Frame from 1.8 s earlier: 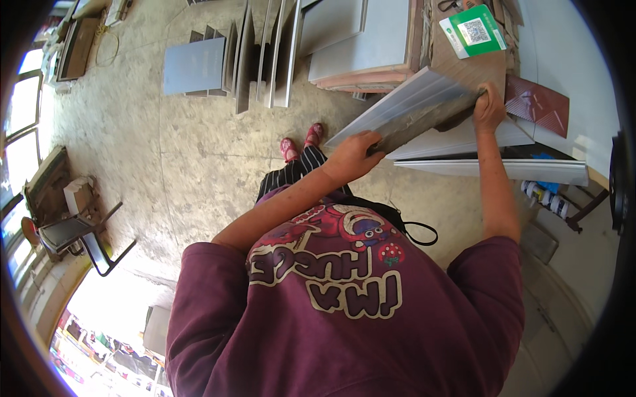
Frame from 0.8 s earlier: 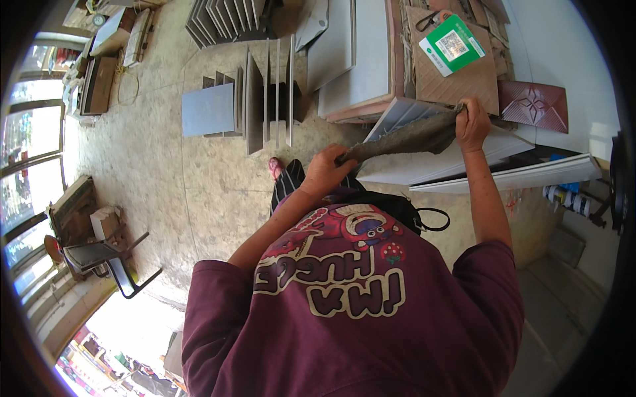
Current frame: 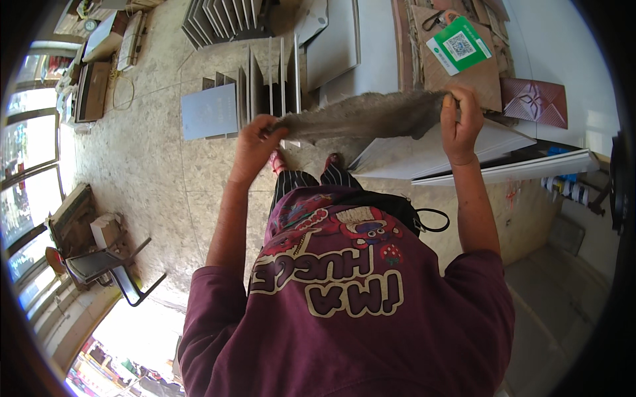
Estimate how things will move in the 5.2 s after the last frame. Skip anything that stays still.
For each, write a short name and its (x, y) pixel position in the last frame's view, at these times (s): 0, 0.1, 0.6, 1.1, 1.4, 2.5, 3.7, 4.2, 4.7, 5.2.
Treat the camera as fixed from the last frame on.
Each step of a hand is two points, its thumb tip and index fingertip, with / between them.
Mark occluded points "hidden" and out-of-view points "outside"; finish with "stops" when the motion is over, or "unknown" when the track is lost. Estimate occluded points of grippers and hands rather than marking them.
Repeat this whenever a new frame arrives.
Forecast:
gray-brown cleaning cloth: (363, 115) (344, 100) (275, 40) (278, 99) (278, 130) (279, 96) (271, 69) (281, 131) (264, 86) (275, 103)
left hand: (283, 132)/(279, 127) (259, 110)/(256, 106) (212, 46)/(209, 43) (241, 133)/(239, 131) (243, 168)/(241, 166) (240, 123)/(241, 120) (223, 93)/(222, 91) (243, 168)/(242, 167) (198, 111)/(198, 106) (242, 141)/(240, 133)
right hand: (449, 97)/(451, 92) (428, 77)/(432, 73) (332, 28)/(338, 28) (312, 123)/(316, 122) (313, 153)/(318, 153) (318, 105)/(321, 106) (317, 71)/(321, 72) (320, 156)/(321, 154) (311, 59)/(313, 60) (319, 116)/(319, 117)

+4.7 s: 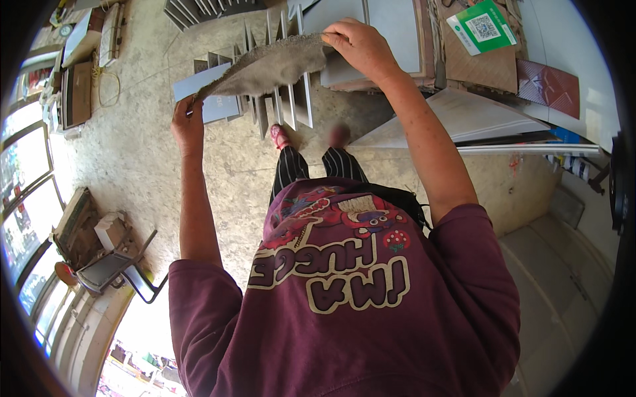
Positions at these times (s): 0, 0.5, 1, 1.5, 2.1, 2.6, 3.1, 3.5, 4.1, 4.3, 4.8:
gray-brown cleaning cloth: (270, 66) (279, 82) (279, 82) (281, 85) (283, 77) (270, 43) (285, 116) (257, 65) (282, 87) (286, 108) (279, 119)
left hand: (196, 102)/(195, 96) (247, 126)/(244, 117) (245, 84)/(236, 76) (242, 74)/(244, 81) (233, 67)/(235, 67) (215, 63)/(216, 62) (245, 146)/(244, 146) (197, 95)/(197, 93) (246, 122)/(242, 122) (254, 145)/(249, 145) (237, 152)/(235, 151)
right hand: (330, 36)/(332, 38) (334, 95)/(333, 96) (323, 59)/(324, 50) (312, 47)/(315, 45) (318, 39)/(320, 39) (317, 40)/(319, 37) (319, 137)/(320, 134) (315, 50)/(317, 47) (326, 105)/(328, 99) (328, 132)/(329, 127) (325, 141)/(328, 135)

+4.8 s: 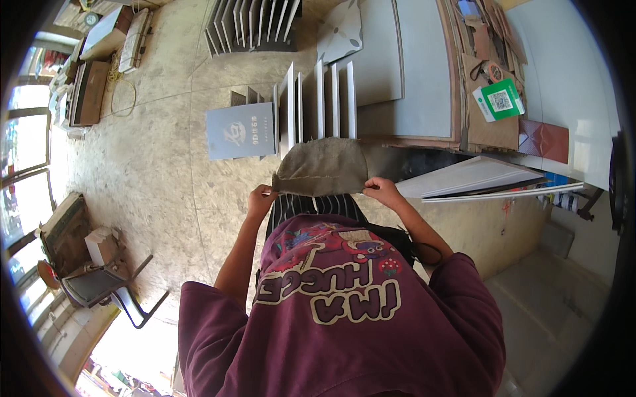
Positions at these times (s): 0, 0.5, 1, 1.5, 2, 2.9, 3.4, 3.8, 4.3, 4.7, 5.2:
gray-brown cleaning cloth: (321, 167) (321, 185) (315, 213) (283, 222) (238, 235) (227, 207) (200, 192) (168, 192) (167, 177) (168, 159) (151, 132)
left hand: (275, 193)/(271, 191) (285, 222)/(283, 221) (286, 237)/(283, 237) (252, 247)/(250, 246) (212, 256)/(211, 255) (196, 226)/(195, 225) (169, 206)/(168, 205) (139, 197)/(139, 195) (141, 184)/(140, 181) (140, 164)/(139, 161) (125, 131)/(125, 128)
right hand: (364, 191)/(366, 186) (365, 190)/(364, 186) (358, 199)/(357, 193) (326, 213)/(328, 207) (270, 234)/(273, 227) (261, 202)/(265, 196) (231, 192)/(236, 187) (193, 200)/(200, 197) (187, 185)/(193, 182) (189, 169)/(195, 167) (166, 144)/(174, 143)

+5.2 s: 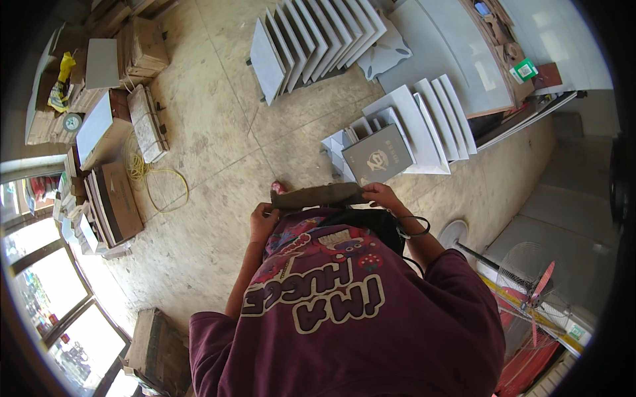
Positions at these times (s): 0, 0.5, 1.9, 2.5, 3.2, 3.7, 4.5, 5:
gray-brown cleaning cloth: (316, 196) (299, 180) (269, 48) (256, 34) (295, 26) outside outside outside
left hand: (277, 211)/(273, 208) (257, 190)/(255, 188) (226, 49)/(225, 47) (232, 26)/(228, 27) (276, 10)/(274, 10) outside outside outside
right hand: (364, 194)/(364, 191) (348, 183)/(346, 175) (310, 60)/(307, 52) (285, 51)/(287, 52) (317, 38)/(319, 42) (382, 11)/(381, 16) outside/(378, 2) (338, 18)/(339, 19)

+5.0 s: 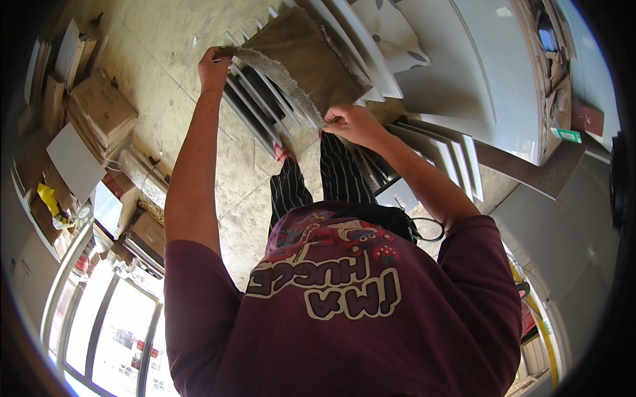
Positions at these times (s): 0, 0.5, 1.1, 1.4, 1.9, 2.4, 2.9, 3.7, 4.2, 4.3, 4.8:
gray-brown cleaning cloth: (296, 67) (252, 107) (193, 148) (229, 119) (287, 78) (401, 19) (330, 22) (248, 85) (212, 129) (197, 141) (241, 125)
left hand: (228, 55)/(225, 50) (195, 114)/(192, 111) (164, 130)/(162, 125) (198, 104)/(196, 101) (251, 40)/(248, 36) outside outside (180, 88)/(176, 86) (156, 130)/(151, 127) (154, 131)/(149, 127) (206, 116)/(202, 113)
right hand: (329, 129)/(330, 122) (276, 158)/(276, 153) (234, 179)/(234, 173) (260, 153)/(263, 150) (332, 102)/(335, 100) (451, 69)/(450, 64) (358, 77)/(361, 72) (263, 136)/(263, 132) (233, 165)/(233, 161) (232, 169)/(231, 165) (271, 156)/(273, 151)

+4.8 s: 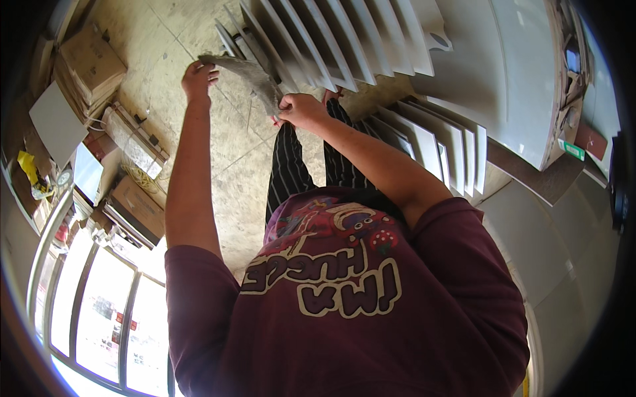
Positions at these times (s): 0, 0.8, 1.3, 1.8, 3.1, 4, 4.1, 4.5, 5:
gray-brown cleaning cloth: (250, 77) (363, 54) (441, 46) (466, 33) (245, 107) (289, 1) outside outside outside
left hand: (209, 64)/(205, 60) (325, 13)/(322, 9) outside outside (182, 108)/(180, 106) outside outside outside outside
right hand: (282, 115)/(284, 111) (416, 74)/(415, 72) (495, 95)/(491, 90) (511, 102)/(509, 95) (276, 152)/(275, 146) (324, 34)/(326, 32) (349, 23)/(349, 21) (462, 11)/(458, 6) (450, 13)/(449, 8)

